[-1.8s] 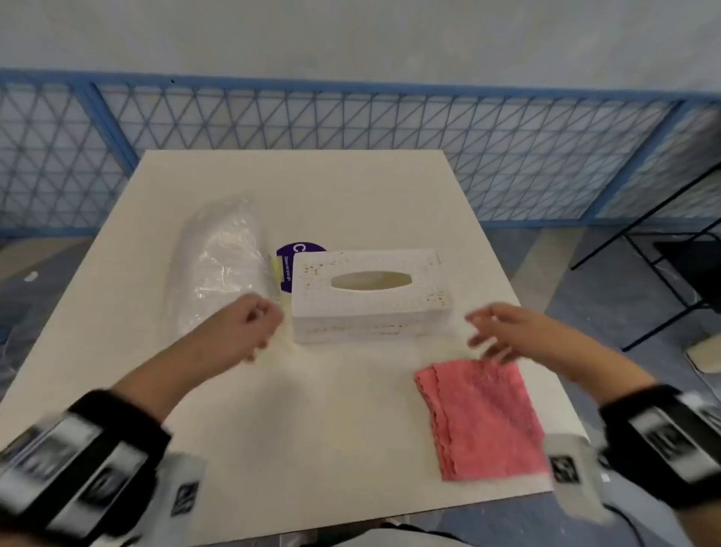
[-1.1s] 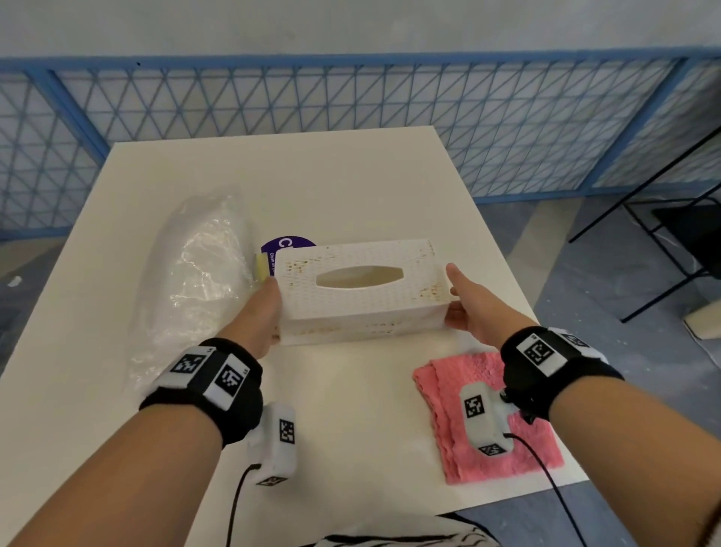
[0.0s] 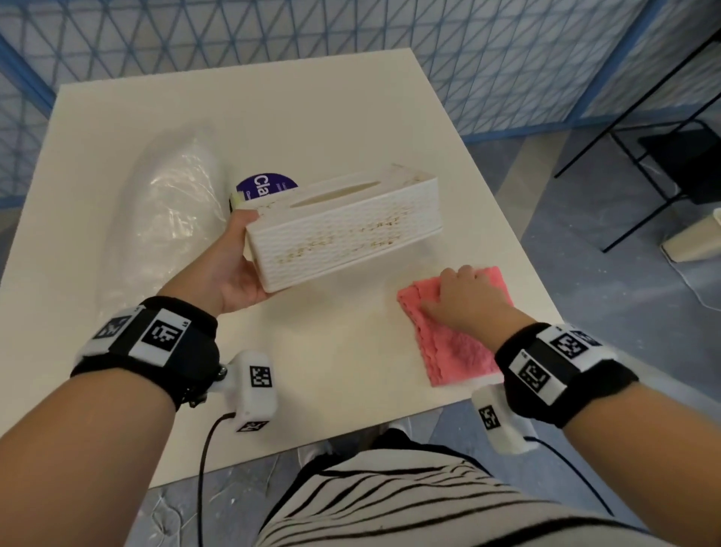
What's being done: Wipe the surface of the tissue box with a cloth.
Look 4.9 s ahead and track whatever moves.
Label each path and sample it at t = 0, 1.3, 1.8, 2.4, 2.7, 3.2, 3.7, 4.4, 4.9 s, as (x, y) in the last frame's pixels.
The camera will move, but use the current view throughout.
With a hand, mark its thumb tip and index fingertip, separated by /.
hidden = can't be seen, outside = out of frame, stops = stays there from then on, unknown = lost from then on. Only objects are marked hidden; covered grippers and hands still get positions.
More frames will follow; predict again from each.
white plastic tissue box: (344, 228) (332, 210) (336, 183) (345, 188) (343, 198) (276, 149) (313, 163) (298, 159) (327, 165)
pink cloth: (456, 327) (379, 173) (389, 149) (401, 136) (457, 181) (395, 202) (427, 108) (406, 143) (448, 164)
left hand: (269, 214)/(285, 232) (261, 216)/(292, 239) (267, 191)/(297, 221) (280, 188)/(302, 215) (253, 196)/(274, 223) (296, 144)/(312, 175) (291, 156)/(322, 177) (296, 152)/(322, 182) (305, 162)/(327, 184)
right hand: (420, 295)/(449, 278) (369, 200)/(363, 153) (381, 167)/(367, 105) (382, 141)/(378, 95) (469, 117)/(425, 152) (376, 157)/(392, 150) (405, 121)/(406, 96) (368, 176)/(370, 128) (454, 119)/(420, 134)

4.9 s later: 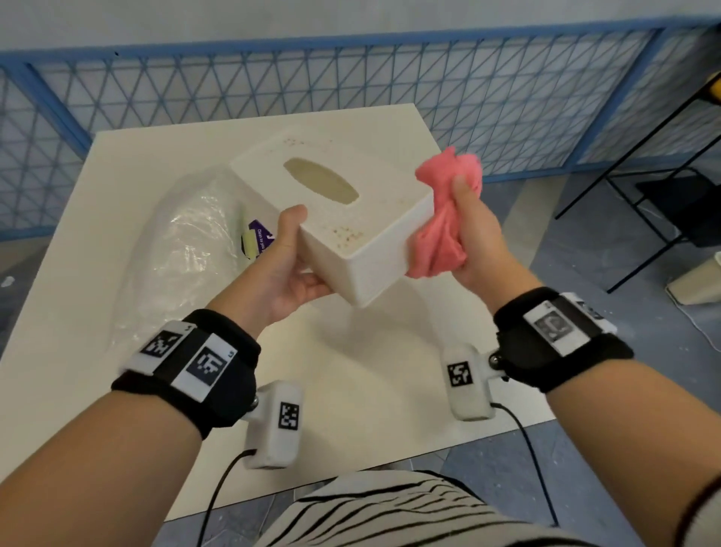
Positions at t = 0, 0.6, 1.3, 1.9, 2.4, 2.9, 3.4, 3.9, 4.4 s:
white plastic tissue box: (333, 212) (345, 183) (323, 236) (286, 266) (344, 229) (336, 209) (298, 206) (301, 201) (309, 195)
pink cloth: (443, 214) (389, 239) (384, 201) (347, 212) (451, 213) (432, 256) (445, 231) (382, 251) (367, 245)
left hand: (313, 209)/(333, 228) (313, 194)/(339, 216) (270, 225)/(304, 246) (264, 227)/(305, 248) (250, 238)/(284, 250) (189, 206)/(266, 222) (269, 218)/(268, 229) (288, 223)/(264, 235) (311, 222)/(283, 240)
right hand: (449, 173)/(419, 185) (384, 192)/(390, 195) (349, 219)/(330, 202) (311, 255)/(294, 228) (470, 146)/(437, 176) (431, 203)/(418, 230) (470, 195)/(447, 210) (363, 282)/(354, 281) (343, 271)/(328, 251)

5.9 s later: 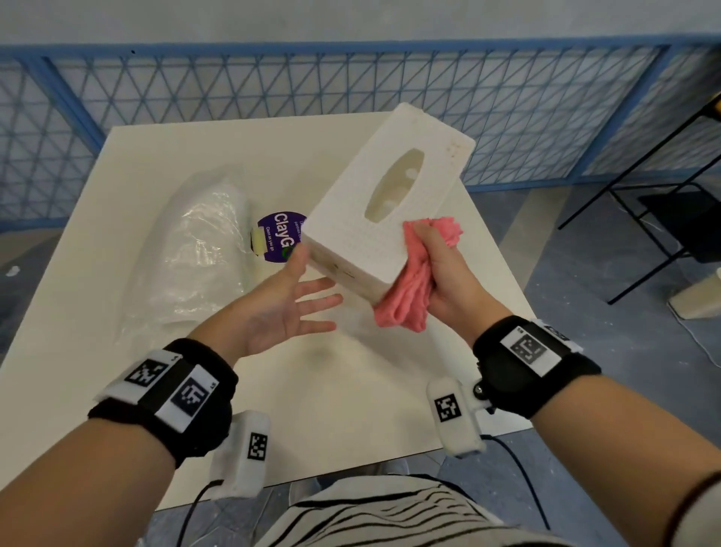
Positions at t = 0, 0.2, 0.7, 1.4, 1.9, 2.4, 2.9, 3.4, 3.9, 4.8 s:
white plastic tissue box: (386, 203) (356, 197) (329, 208) (339, 227) (358, 251) (355, 247) (358, 236) (357, 239) (356, 248) (322, 239)
pink cloth: (413, 276) (376, 273) (484, 186) (405, 237) (462, 227) (448, 221) (430, 236) (472, 232) (470, 243) (455, 322)
left hand: (305, 243)/(323, 260) (324, 232)/(338, 243) (261, 230)/(275, 231) (293, 238)/(285, 222) (302, 250)/(297, 233) (280, 246)/(273, 227) (299, 237)/(292, 222) (278, 241)/(288, 235) (277, 245)/(290, 243) (236, 247)/(256, 249)
right hand: (404, 224)/(392, 227) (373, 228)/(359, 231) (514, 163)/(536, 147) (383, 274)/(380, 229) (425, 191)/(411, 191) (445, 232)/(444, 203) (403, 272)/(406, 225) (462, 211)/(456, 213) (443, 224)/(447, 230) (449, 302)/(475, 273)

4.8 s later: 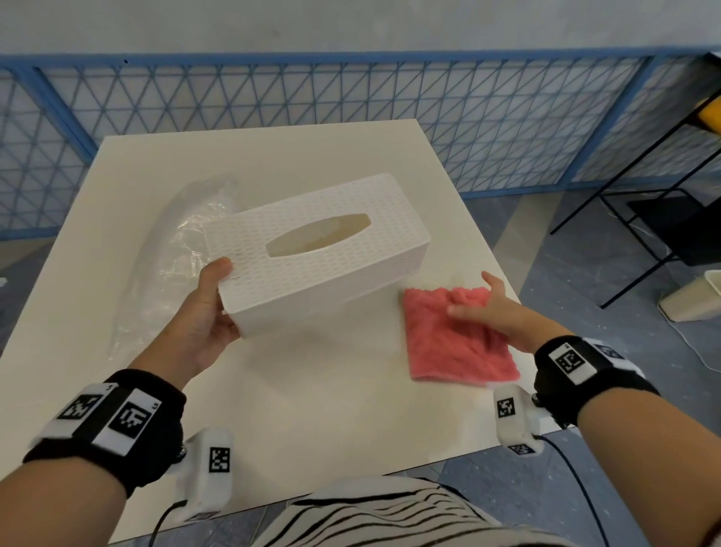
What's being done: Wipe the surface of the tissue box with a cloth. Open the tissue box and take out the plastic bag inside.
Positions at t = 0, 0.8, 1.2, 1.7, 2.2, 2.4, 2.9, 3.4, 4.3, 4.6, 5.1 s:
white plastic tissue box: (320, 250) (325, 251) (328, 250) (336, 235) (380, 235) (374, 236) (395, 239) (429, 190) (361, 231) (362, 240) (365, 244)
white tissue box base plate: hidden hidden hidden hidden hidden (352, 227) (319, 204) (291, 225) (346, 320) (359, 320) (368, 318)
pink cloth: (456, 335) (445, 322) stops
left hand: (232, 260)/(253, 261) (241, 260)/(260, 266) (246, 259)/(262, 262) (329, 290)/(289, 229) (348, 266)/(330, 255) (345, 282)/(336, 249) (306, 246)/(325, 232) (265, 248)/(279, 222) (321, 271)/(335, 265) (319, 248)/(344, 278) (333, 270)/(344, 291)
right hand: (447, 311)/(472, 282) (426, 344)/(431, 302) (427, 341)/(438, 302) (374, 234)/(360, 249) (365, 266)/(357, 261) (364, 277)/(361, 261) (385, 289)/(385, 261) (448, 231)/(425, 219) (387, 249)/(381, 244) (388, 258)/(387, 250) (394, 256)/(388, 260)

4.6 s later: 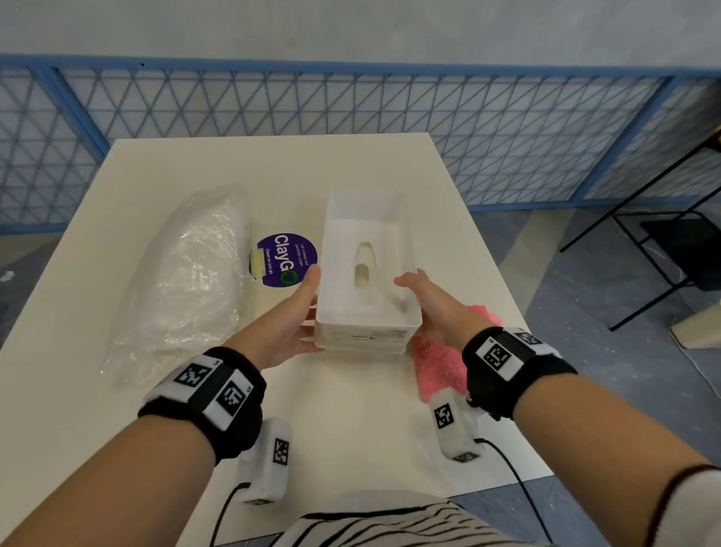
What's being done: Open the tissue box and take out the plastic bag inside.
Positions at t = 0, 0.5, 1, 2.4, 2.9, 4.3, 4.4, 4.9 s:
white plastic tissue box: (366, 268) (370, 269) (336, 292) stops
clear plastic bag: (182, 282) (182, 282) (182, 282) (176, 242) (198, 312) (238, 301) (235, 302) (219, 302)
left hand: (322, 268)/(347, 300) (336, 290)/(346, 311) (307, 272)/(306, 276) (155, 260)/(56, 220) (195, 267)/(157, 228) (249, 207)/(237, 213) (260, 225)/(242, 244) (246, 252)/(244, 261)
right hand: (393, 280)/(392, 270) (399, 277)/(393, 281) (395, 262)/(413, 242) (241, 269)/(223, 273) (246, 290)/(255, 215) (314, 264)/(309, 269) (298, 263)/(295, 270) (250, 272)/(253, 286)

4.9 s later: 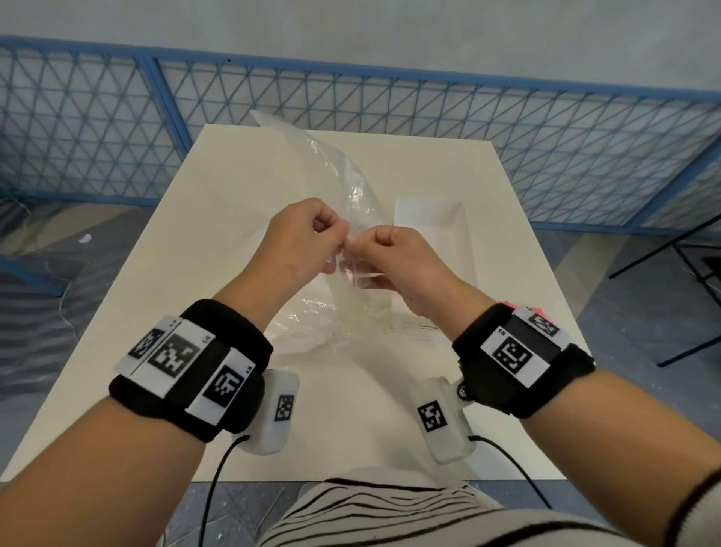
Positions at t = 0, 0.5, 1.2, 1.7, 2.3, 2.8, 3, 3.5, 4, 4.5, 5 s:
clear plastic bag: (324, 259) (340, 258) (330, 265) (321, 264) (305, 273) (327, 341) (316, 328) (264, 304) (280, 314) (287, 301) (290, 314)
left hand: (344, 222)/(343, 230) (327, 232)/(321, 235) (284, 231)/(317, 202) (305, 208)/(310, 200) (254, 200)/(276, 173) (342, 265)/(320, 209) (299, 370)/(277, 348) (183, 253)/(197, 247) (275, 339)/(253, 324) (218, 285)/(223, 282) (236, 324)/(226, 322)
right hand: (347, 239)/(347, 252) (405, 227)/(418, 229) (404, 237)/(369, 210) (404, 245)/(364, 238) (400, 257)/(393, 267) (356, 232)/(348, 220) (384, 226)/(374, 229) (348, 253)/(346, 272) (347, 246)/(329, 242) (354, 297)/(358, 304) (357, 278)/(342, 277)

